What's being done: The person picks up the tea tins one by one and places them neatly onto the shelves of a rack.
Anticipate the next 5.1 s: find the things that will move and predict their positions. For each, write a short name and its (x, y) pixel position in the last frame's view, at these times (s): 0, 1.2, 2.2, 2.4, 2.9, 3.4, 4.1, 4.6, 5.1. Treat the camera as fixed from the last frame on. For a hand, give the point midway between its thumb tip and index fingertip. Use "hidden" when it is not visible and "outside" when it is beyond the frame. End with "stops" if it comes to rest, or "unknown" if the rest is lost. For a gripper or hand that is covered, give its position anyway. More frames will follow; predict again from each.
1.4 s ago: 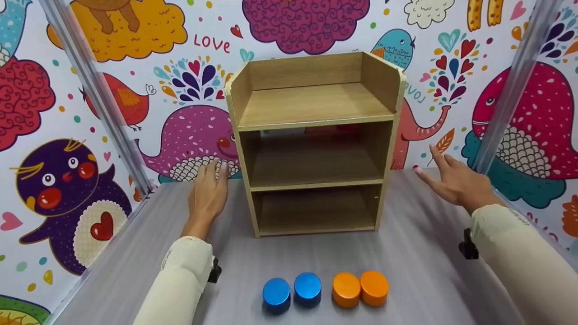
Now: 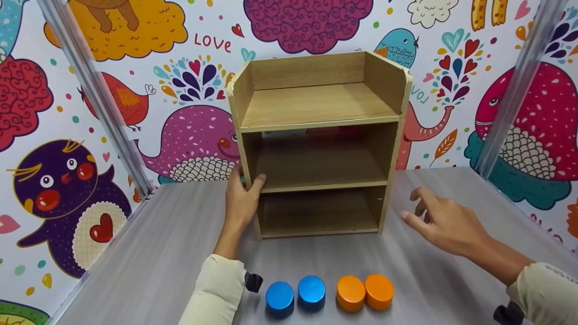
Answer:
orange round tea tin: (378, 292) (378, 292) (378, 292) (378, 292) (378, 292) (379, 289) (378, 270) (376, 246) (378, 222)
right hand: (404, 212) (378, 275) (375, 289) (374, 291) (372, 296) (371, 291) (371, 273) (369, 250) (371, 225)

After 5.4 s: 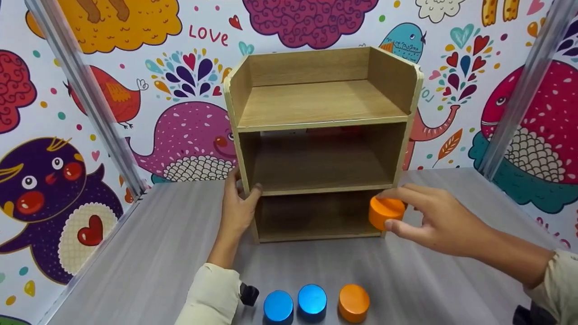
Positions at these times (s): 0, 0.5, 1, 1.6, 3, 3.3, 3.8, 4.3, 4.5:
orange round tea tin: (387, 212) (389, 186) (395, 164) (399, 137) (382, 97) (380, 100) stops
right hand: (379, 216) (383, 189) (388, 165) (392, 136) (375, 95) (372, 98) stops

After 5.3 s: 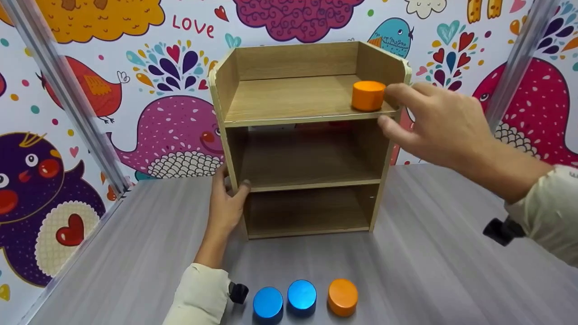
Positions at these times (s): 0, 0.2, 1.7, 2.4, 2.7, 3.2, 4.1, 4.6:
right hand: (383, 111) (379, 128) (339, 268) (336, 291) (334, 296) stops

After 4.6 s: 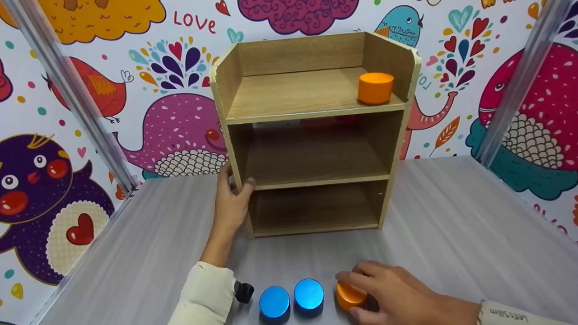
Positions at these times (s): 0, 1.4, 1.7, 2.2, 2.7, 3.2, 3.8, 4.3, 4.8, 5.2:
orange round tea tin: (350, 294) (348, 250) (351, 234) (354, 216) (349, 203) (349, 185) (350, 166) (345, 153) (342, 132) (341, 118)
right hand: (340, 298) (341, 255) (342, 239) (345, 222) (341, 206) (340, 188) (340, 169) (336, 157) (333, 133) (332, 119)

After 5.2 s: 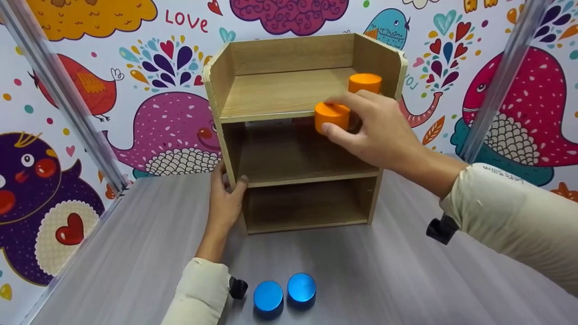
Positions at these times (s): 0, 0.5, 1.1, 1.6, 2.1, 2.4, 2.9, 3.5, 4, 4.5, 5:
orange round tea tin: (331, 117) (328, 104) (326, 92) stops
right hand: (323, 118) (321, 103) (318, 90) (318, 88) (317, 91) (316, 92) (324, 88) (348, 99) (351, 137) (353, 171) (338, 207)

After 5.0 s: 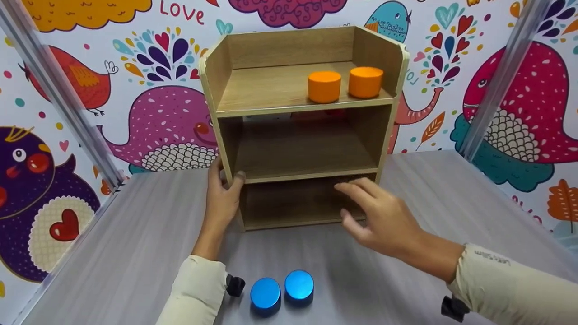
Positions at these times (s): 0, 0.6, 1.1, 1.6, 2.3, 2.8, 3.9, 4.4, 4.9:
right hand: (337, 204) (320, 236) (305, 270) (295, 283) (292, 292) stops

